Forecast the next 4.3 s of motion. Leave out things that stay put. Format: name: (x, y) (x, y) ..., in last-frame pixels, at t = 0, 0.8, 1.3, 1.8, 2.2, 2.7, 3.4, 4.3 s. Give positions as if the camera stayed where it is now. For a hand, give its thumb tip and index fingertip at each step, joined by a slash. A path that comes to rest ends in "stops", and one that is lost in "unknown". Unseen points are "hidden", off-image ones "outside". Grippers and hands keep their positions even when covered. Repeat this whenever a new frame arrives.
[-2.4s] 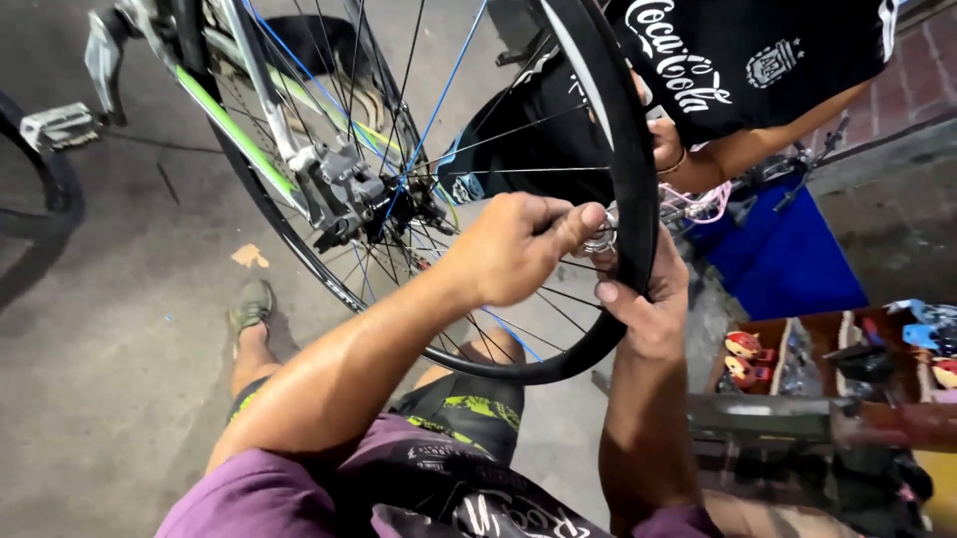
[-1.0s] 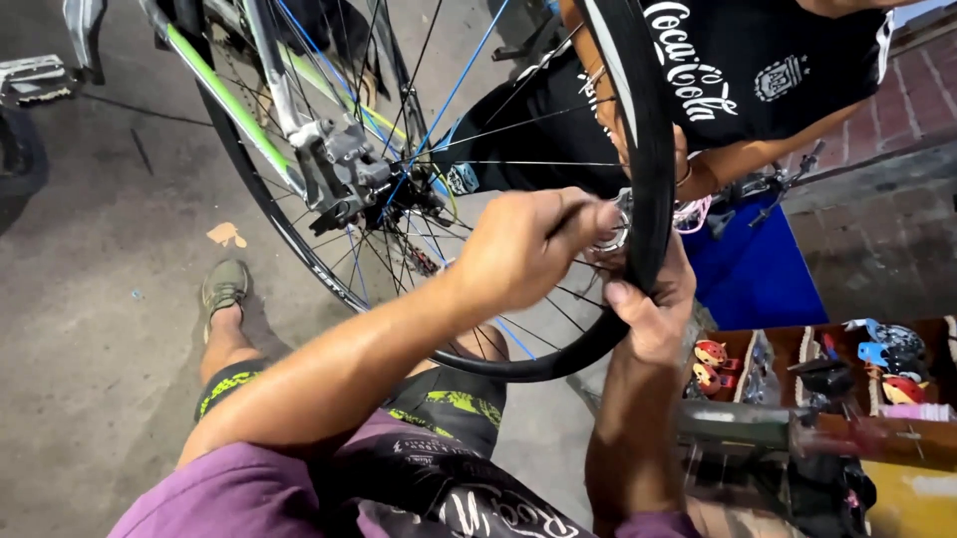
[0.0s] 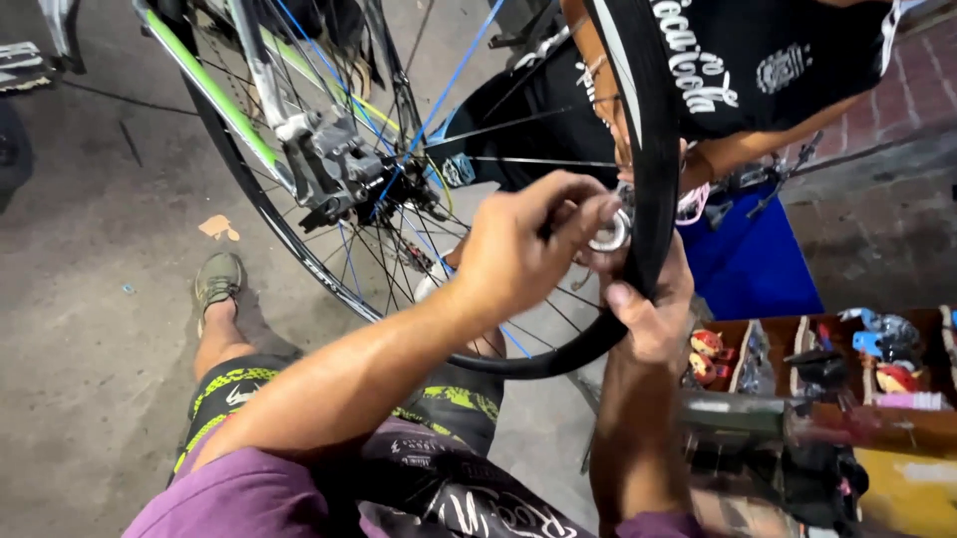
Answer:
round silver spoke wrench: (609, 229) (603, 219) (604, 219) (597, 217) (606, 222) (597, 224) (599, 221) (520, 281)
left hand: (604, 205)/(606, 196) (595, 220)/(595, 210) (591, 240)/(593, 196) (599, 252)/(585, 199) (604, 251)/(582, 210) (593, 252)/(595, 203) (599, 252)/(594, 192) (532, 303)/(514, 261)
right hand: (607, 287)/(646, 211) (621, 283)/(649, 211) (626, 277)/(654, 196) (615, 269)/(660, 177) (610, 289)/(633, 180) (632, 287)/(663, 215) (616, 285)/(650, 214) (621, 292)/(628, 224)

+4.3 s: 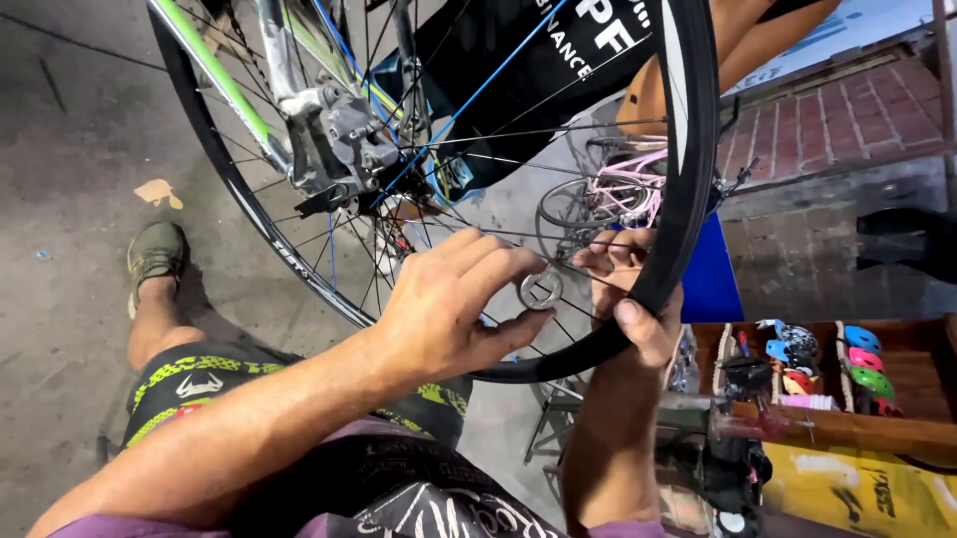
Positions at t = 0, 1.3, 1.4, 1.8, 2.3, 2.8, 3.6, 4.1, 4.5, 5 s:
round silver spoke wrench: (540, 288) (621, 215) (621, 219) (627, 220) (615, 198) (612, 209) (609, 223) (616, 222) (633, 217) (622, 227)
black-rimmed bicycle rear wheel: (410, 170) (409, 170) (408, 169) (397, 166) (406, 152) (396, 156) (414, 158) (403, 154) (408, 157) (403, 169)
left hand: (550, 311)/(536, 267) (624, 245)/(620, 192) (620, 254)/(621, 191) (618, 248)/(631, 212) (610, 220)/(619, 181) (604, 202)/(603, 196) (604, 211)/(601, 209) (607, 247)/(628, 197) (608, 226)/(629, 197) (618, 261)/(630, 192)
right hand: (625, 304)/(636, 238) (619, 289)/(671, 205) (617, 292)/(667, 207) (592, 292)/(633, 214) (607, 277)/(635, 189) (588, 286)/(619, 190) (570, 297)/(627, 199) (592, 295)/(636, 216) (617, 295)/(680, 196) (625, 311)/(656, 229)

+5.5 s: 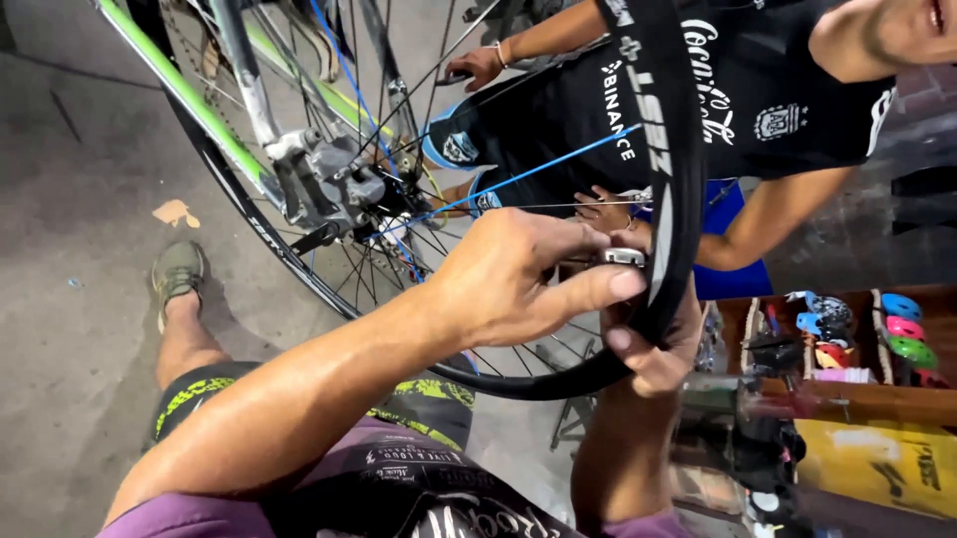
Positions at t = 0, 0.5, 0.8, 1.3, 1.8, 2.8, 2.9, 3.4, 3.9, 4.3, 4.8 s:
round silver spoke wrench: (624, 259) (626, 265) (624, 262) (637, 270) (624, 262) (599, 266) (575, 275) (446, 384) (509, 315) (616, 244) (626, 276)
black-rimmed bicycle rear wheel: (401, 194) (399, 198) (403, 198) (407, 197) (402, 194) (399, 193) (395, 189) (390, 189) (397, 192) (403, 210) (468, 236)
left hand: (627, 290)/(598, 281) (625, 249)/(622, 239) (630, 320)/(614, 227) (638, 259)/(624, 256) (616, 290)/(611, 227) (608, 300)/(612, 242) (588, 300)/(591, 249) (455, 404)/(449, 366) (524, 342)/(513, 288) (630, 280)/(624, 211) (617, 308)/(624, 250)
right hand: (618, 334)/(637, 242) (615, 333)/(645, 227) (617, 329)/(635, 247) (615, 342)/(654, 246) (615, 328)/(641, 266) (615, 321)/(673, 238) (607, 316)/(673, 228) (640, 315)/(674, 192) (628, 359)/(657, 248) (584, 391)/(615, 299) (583, 313)/(635, 232)

